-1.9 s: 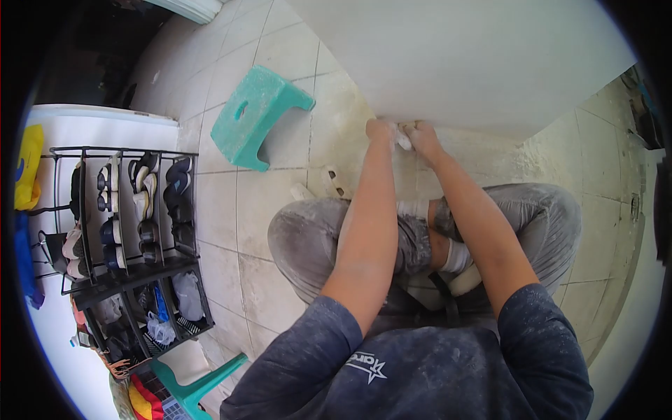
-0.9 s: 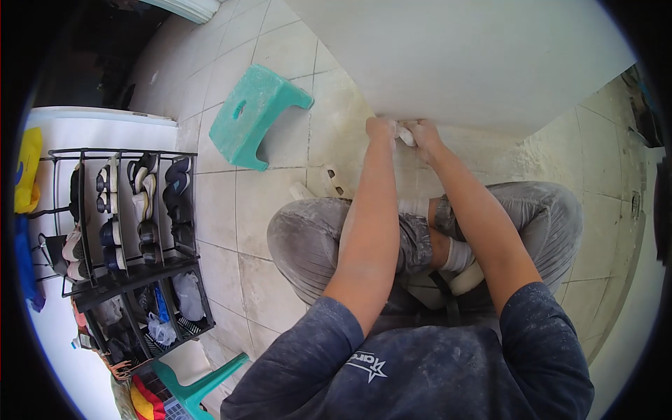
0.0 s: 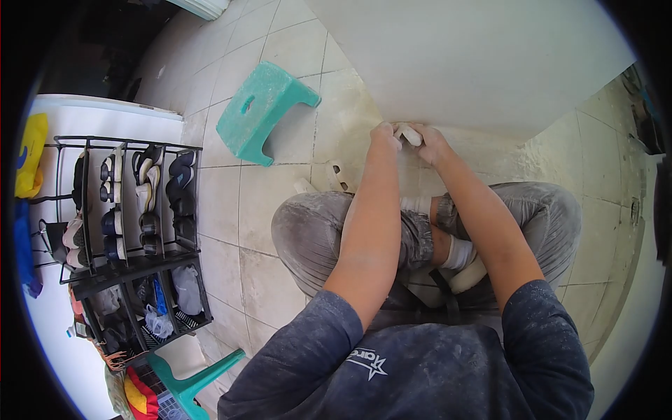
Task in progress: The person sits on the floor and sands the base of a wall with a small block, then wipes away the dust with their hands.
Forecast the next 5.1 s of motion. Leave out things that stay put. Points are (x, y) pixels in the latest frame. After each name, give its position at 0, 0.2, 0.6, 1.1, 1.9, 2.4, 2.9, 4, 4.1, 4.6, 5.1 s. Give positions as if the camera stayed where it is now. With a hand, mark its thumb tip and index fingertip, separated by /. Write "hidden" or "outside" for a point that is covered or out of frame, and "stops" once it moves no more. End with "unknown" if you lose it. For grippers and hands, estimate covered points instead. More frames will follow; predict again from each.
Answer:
small white sanding block: (411, 135) (412, 134) (409, 136) (411, 136) (411, 133) (412, 136) (412, 133) (411, 132) (412, 134) (420, 157) (427, 153)
left hand: (391, 124)/(394, 121) (395, 122)/(395, 121) (395, 120)/(393, 118) (394, 123)/(395, 124) (397, 120)/(398, 119) (398, 123)/(397, 122) (398, 120)/(397, 119) (397, 119)/(399, 118) (398, 123)/(400, 121) (404, 142)/(404, 141) (416, 141)/(415, 137)
right hand: (411, 122)/(407, 123) (411, 122)/(407, 123) (409, 123)/(402, 123) (409, 124)/(405, 124) (410, 121)/(406, 118) (409, 123)/(406, 120) (410, 122)/(406, 121) (411, 120)/(406, 119) (410, 122)/(406, 120) (418, 147)/(416, 147) (429, 142)/(426, 143)

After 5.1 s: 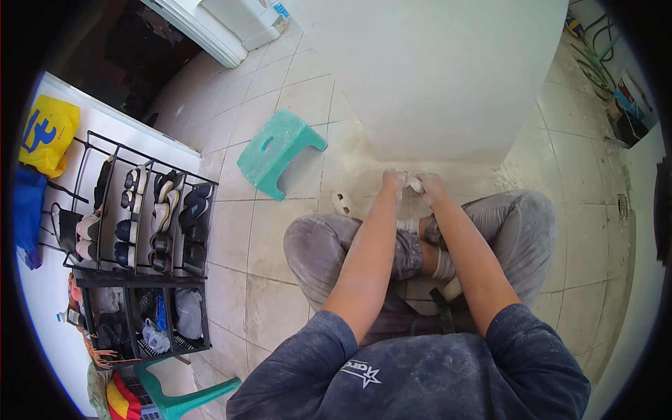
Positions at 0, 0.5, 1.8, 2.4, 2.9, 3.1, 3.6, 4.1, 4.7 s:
small white sanding block: (415, 184) (417, 169) (419, 168) (419, 167) (420, 168) (419, 168) (415, 170) (415, 168) (417, 176)
left hand: (405, 174)/(404, 172) (409, 163)/(406, 159) (407, 163)/(407, 161) (408, 161)/(407, 158) (408, 165)/(405, 163) (407, 161)/(404, 158) (403, 167)/(402, 164) (404, 161)/(402, 158) (406, 167)/(401, 165)
right hand: (415, 173)/(413, 174) (418, 160)/(415, 159) (418, 159)/(415, 158) (418, 156)/(415, 156) (418, 159)/(414, 159) (416, 159)/(413, 158) (414, 161)/(410, 160) (414, 160)/(409, 159) (415, 165)/(412, 167)

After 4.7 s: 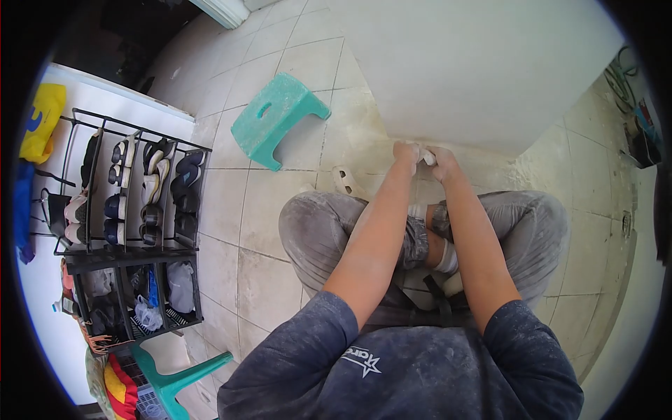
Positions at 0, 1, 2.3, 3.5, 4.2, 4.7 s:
small white sanding block: (427, 156) (427, 150) (436, 155) (446, 155) stops
left hand: (416, 145)/(410, 142) (415, 141)/(412, 140) (388, 136)/(366, 136) (443, 160)/(427, 145) (446, 161)/(430, 146) (442, 158)/(422, 144)
right hand: (427, 145)/(423, 146) (427, 139)/(424, 137) (452, 152)/(456, 153) (446, 152)/(442, 147) (449, 156)/(446, 151) (455, 154)/(449, 149)

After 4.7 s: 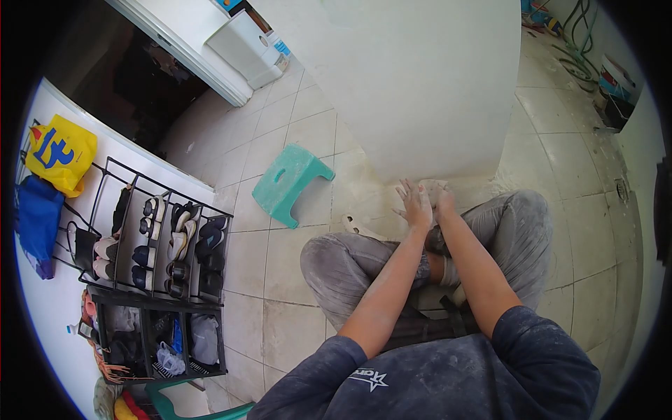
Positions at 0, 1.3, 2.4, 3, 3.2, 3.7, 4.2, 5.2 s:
left hand: (424, 188)/(408, 182) (418, 176)/(418, 178) stops

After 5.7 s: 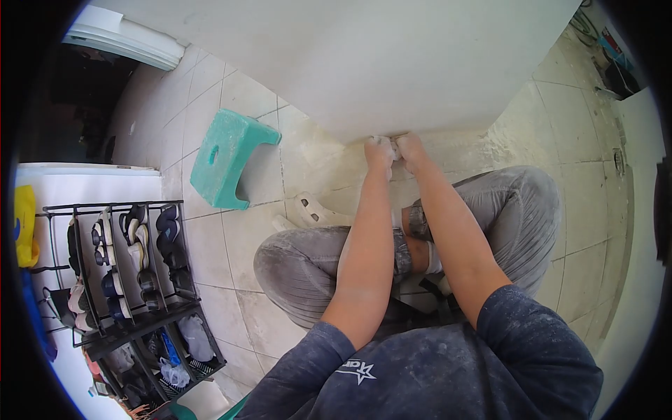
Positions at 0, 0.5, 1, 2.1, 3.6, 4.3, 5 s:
small white sanding block: (393, 148) (393, 150) (399, 165) (390, 151) (407, 170) (424, 134) (418, 140)
left hand: (387, 139)/(391, 140) (385, 133)/(389, 136) (391, 159)/(390, 156) (381, 137)/(381, 136) (401, 163)/(400, 170) (374, 179)/(372, 169) (401, 135)/(406, 148)
right hand: (397, 142)/(391, 140) (395, 136)/(390, 135) (399, 150)/(398, 152) (389, 138)/(388, 137) (403, 155)/(399, 153) (428, 128)/(423, 125) (424, 131)/(418, 128)

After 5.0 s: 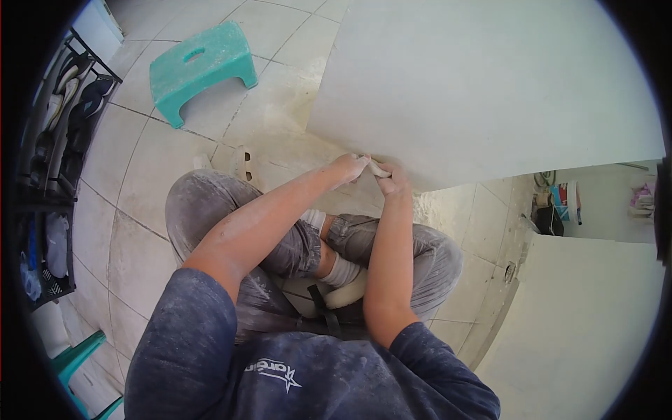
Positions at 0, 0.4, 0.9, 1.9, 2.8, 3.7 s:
left hand: (371, 156)/(362, 168) (373, 148)/(364, 165) (379, 160)/(367, 174) (376, 160)/(367, 165) (370, 176)/(354, 169) (359, 141)/(360, 148)
right hand: (384, 164)/(378, 159) (380, 163)/(377, 156) (376, 160)/(369, 160) (375, 164)/(368, 159) (370, 163)/(371, 160) (379, 159)/(373, 154)

